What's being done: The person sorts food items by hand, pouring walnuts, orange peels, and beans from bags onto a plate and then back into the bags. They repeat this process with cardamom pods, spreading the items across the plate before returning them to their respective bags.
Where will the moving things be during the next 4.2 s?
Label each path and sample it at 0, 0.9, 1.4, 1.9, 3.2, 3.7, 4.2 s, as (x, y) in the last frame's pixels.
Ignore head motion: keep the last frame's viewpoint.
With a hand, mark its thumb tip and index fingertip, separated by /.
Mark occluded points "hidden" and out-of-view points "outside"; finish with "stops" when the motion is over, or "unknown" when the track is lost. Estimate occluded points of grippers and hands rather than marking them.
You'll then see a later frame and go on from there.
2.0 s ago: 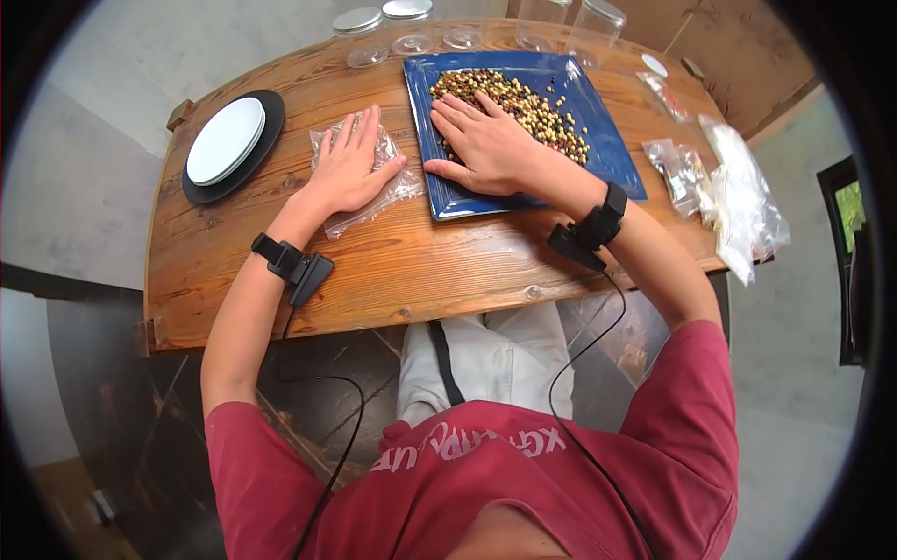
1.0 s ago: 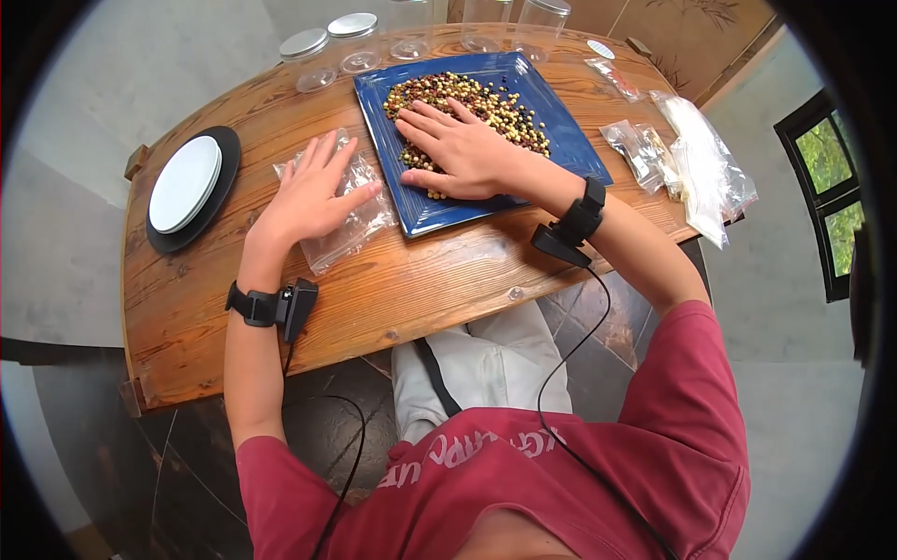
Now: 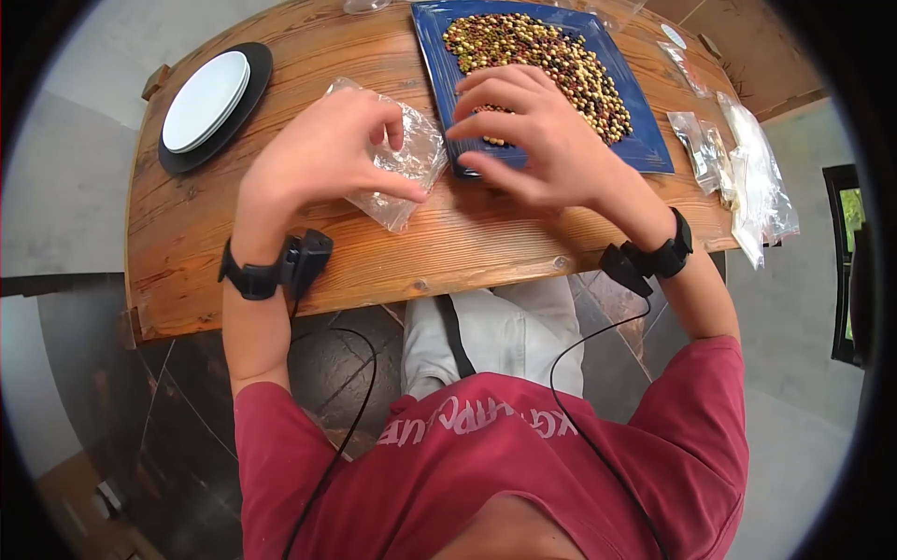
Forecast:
clear plastic zip bag: (392, 157) (455, 106) (491, 88) (458, 68) (470, 93) (486, 86) (503, 82)
pile of mixed beans: (535, 73) (535, 73) (535, 73) (535, 73) (538, 91) (551, 91) (562, 93)
left hand: (409, 192)/(385, 148) (472, 181)/(481, 4) (501, 110)/(528, 11) (458, 90)/(472, 28) (491, 122)/(487, 39) (511, 119)/(500, 36) (528, 106)/(513, 25)
right hand: (474, 158)/(464, 138) (431, 72)/(436, 34) (481, 55)/(481, 20) (544, 38)/(549, 18) (518, 52)/(530, 50) (525, 36)/(534, 43) (545, 9)/(531, 25)

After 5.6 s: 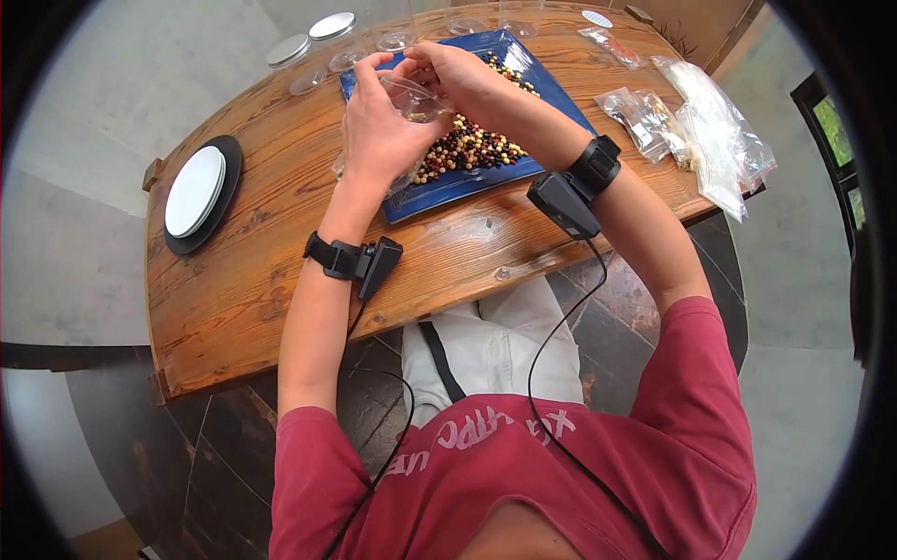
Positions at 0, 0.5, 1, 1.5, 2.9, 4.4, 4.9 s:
clear plastic zip bag: (411, 112) (411, 119) (355, 142) (329, 127) (408, 138) (374, 156) (371, 155)
pile of mixed beans: (474, 133) (474, 133) (454, 119) (447, 118) (466, 122) (433, 134) (433, 134)
left hand: (453, 112)/(387, 59) (441, 113)/(381, 52) (367, 89)/(322, 35) (328, 98)/(337, 40) (409, 89)/(398, 90) (369, 86)/(363, 79) (359, 92)/(358, 80)
right hand: (403, 54)/(393, 82) (399, 34)/(389, 72) (464, 98)/(498, 54) (436, 126)/(456, 74) (440, 45)/(439, 72) (378, 71)/(364, 90) (382, 53)/(380, 69)

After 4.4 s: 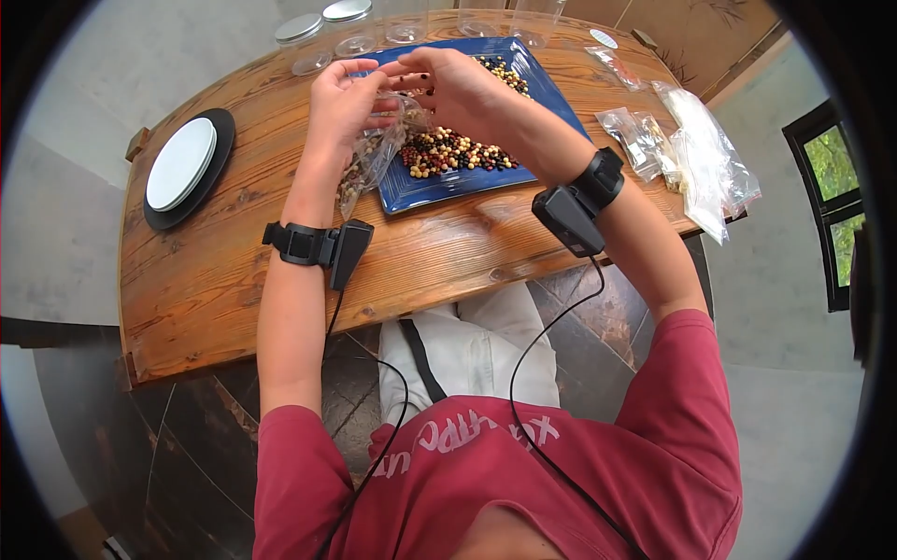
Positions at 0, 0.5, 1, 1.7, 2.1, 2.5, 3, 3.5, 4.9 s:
clear plastic zip bag: (378, 144) (377, 142) (374, 142) (374, 136) (360, 128) (372, 126) (394, 138) (402, 136) (391, 145)
pile of mixed beans: (460, 137) (460, 137) (460, 137) (460, 137) (460, 137) (450, 113) (459, 114) (462, 114) (448, 128)
left hand: (385, 72)/(378, 65) (375, 77)/(374, 65) (363, 73)/(370, 62) (364, 69)/(361, 57) (329, 59)/(331, 42) (346, 62)/(350, 44) (405, 77)/(399, 73) (405, 84)/(396, 75) (397, 76)/(389, 72)
right hand: (401, 58)/(380, 75) (408, 41)/(398, 58) (419, 103)/(418, 101) (401, 68)/(403, 72) (449, 72)/(467, 50) (463, 149)/(507, 77) (451, 126)/(461, 92) (437, 102)/(455, 97) (431, 46)/(415, 55)

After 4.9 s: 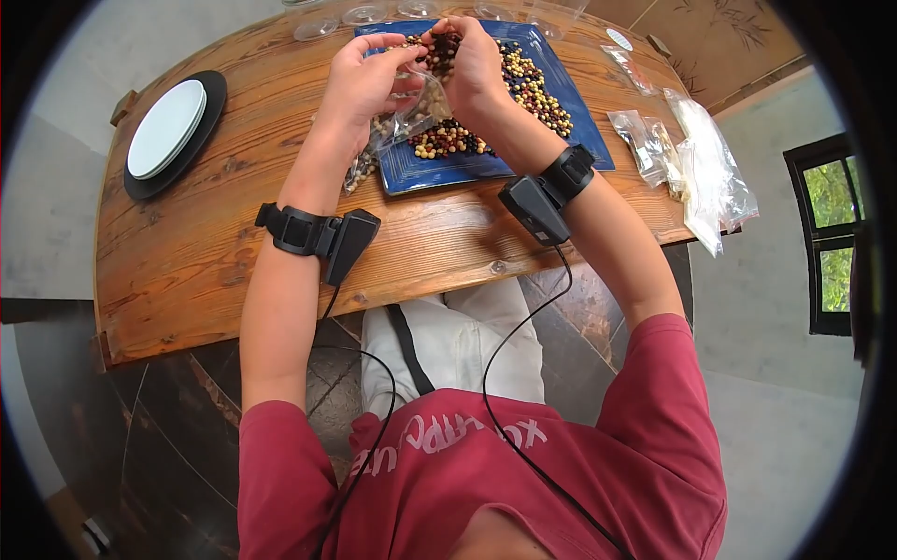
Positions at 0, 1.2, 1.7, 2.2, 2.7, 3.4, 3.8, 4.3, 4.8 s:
clear plastic zip bag: (398, 120) (385, 118) (366, 101) (355, 86) (361, 85) (373, 86) (411, 90) (421, 87) (428, 95)
pile of mixed beans: (493, 101) (493, 101) (493, 101) (487, 85) (461, 89) (474, 90) (485, 95) (490, 99) (479, 108)
left hand: (415, 47)/(405, 43) (394, 44)/(378, 32) (348, 33)/(334, 11) (317, 19)/(306, 5) (334, 25)/(327, 13) (354, 16)/(348, 12) (414, 45)/(392, 27) (425, 38)/(389, 22) (441, 55)/(410, 35)
right hand: (453, 21)/(434, 29) (435, 78)/(451, 75) (427, 43)/(417, 54) (392, 127)/(377, 85) (462, 97)/(483, 43) (436, 109)/(466, 53) (440, 87)/(453, 72) (458, 40)/(459, 56) outside/(470, 13)

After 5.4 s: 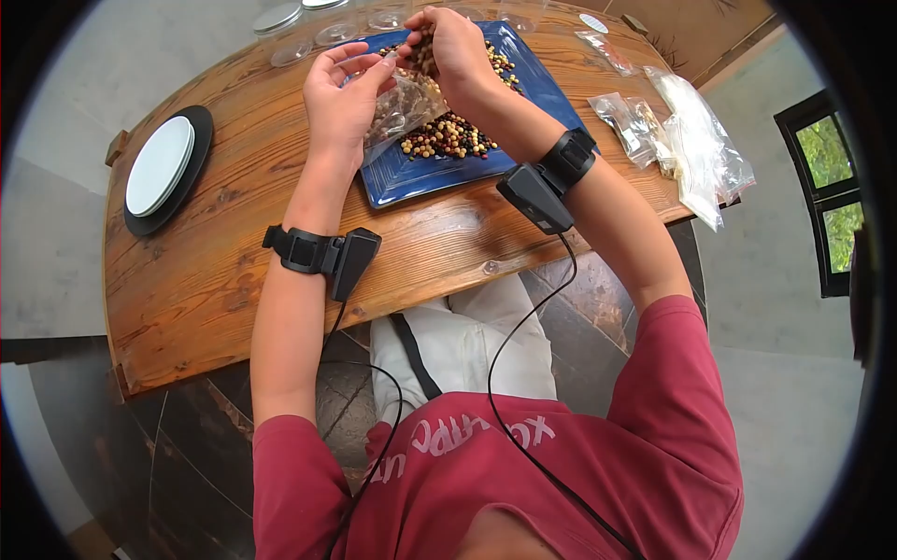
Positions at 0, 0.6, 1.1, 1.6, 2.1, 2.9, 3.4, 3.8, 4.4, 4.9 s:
clear plastic zip bag: (397, 112) (379, 119) (371, 113) (328, 106) (316, 108) (330, 105) (390, 101) (391, 109) (349, 118) (339, 123)
pile of mixed beans: (451, 119) (451, 119) (451, 119) (451, 119) (441, 89) (443, 99) (448, 108) stops
left hand: (392, 61)/(366, 48) (361, 60)/(336, 46) (335, 55)/(318, 40) (279, 55)/(259, 39) (248, 72)/(232, 60) (297, 37)/(284, 31) (389, 64)/(372, 60) (391, 65)/(379, 66) (342, 48)/(331, 46) (317, 47)/(309, 48)
right hand: (423, 11)/(405, 25) (389, 31)/(363, 58) (407, 81)/(416, 83) (391, 49)/(389, 42) (390, 117)/(380, 87) (386, 90)/(393, 80) (420, 24)/(415, 49) (433, 13)/(423, 29) (391, 7)/(371, 23) (332, 33)/(323, 58)

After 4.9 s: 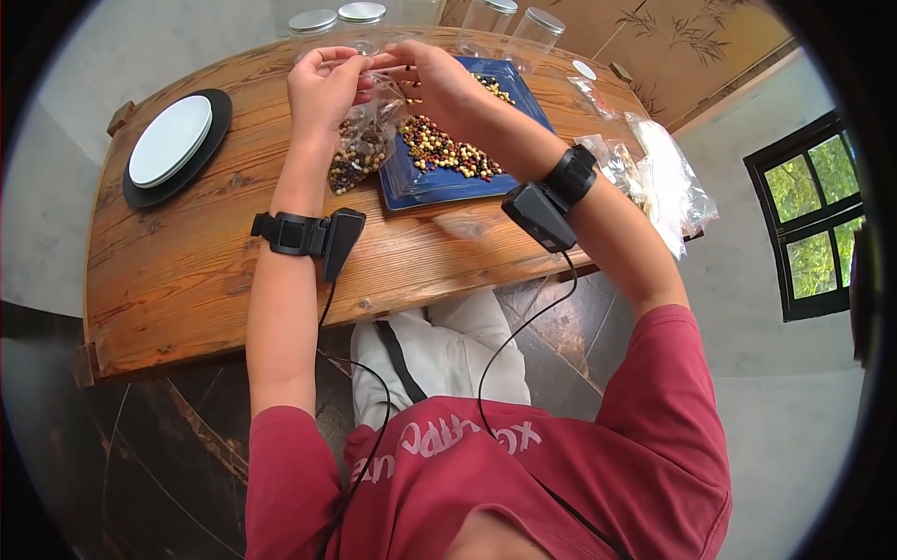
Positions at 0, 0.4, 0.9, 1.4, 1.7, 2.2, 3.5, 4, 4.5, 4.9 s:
clear plastic zip bag: (369, 129) (366, 129) (371, 130) (373, 117) (360, 117) (363, 113) (368, 111) (223, 158) (223, 182) (235, 181)
left hand: (366, 56)/(355, 55) (364, 61)/(355, 57) (381, 62)/(371, 56) (308, 89)/(299, 87) (191, 246)/(184, 230) (192, 238)/(189, 237) (336, 95)/(321, 96) (174, 116)/(181, 114) (201, 158)/(198, 148) (202, 157)/(204, 149)
right hand: (386, 47)/(366, 67) (400, 74)/(402, 84) (402, 96)/(397, 105) (416, 52)/(414, 66) (391, 48)/(390, 66) (382, 51)/(381, 68) (385, 55)/(384, 77) (224, 78)/(219, 100) (214, 85)/(210, 109) (592, 75)/(580, 77)

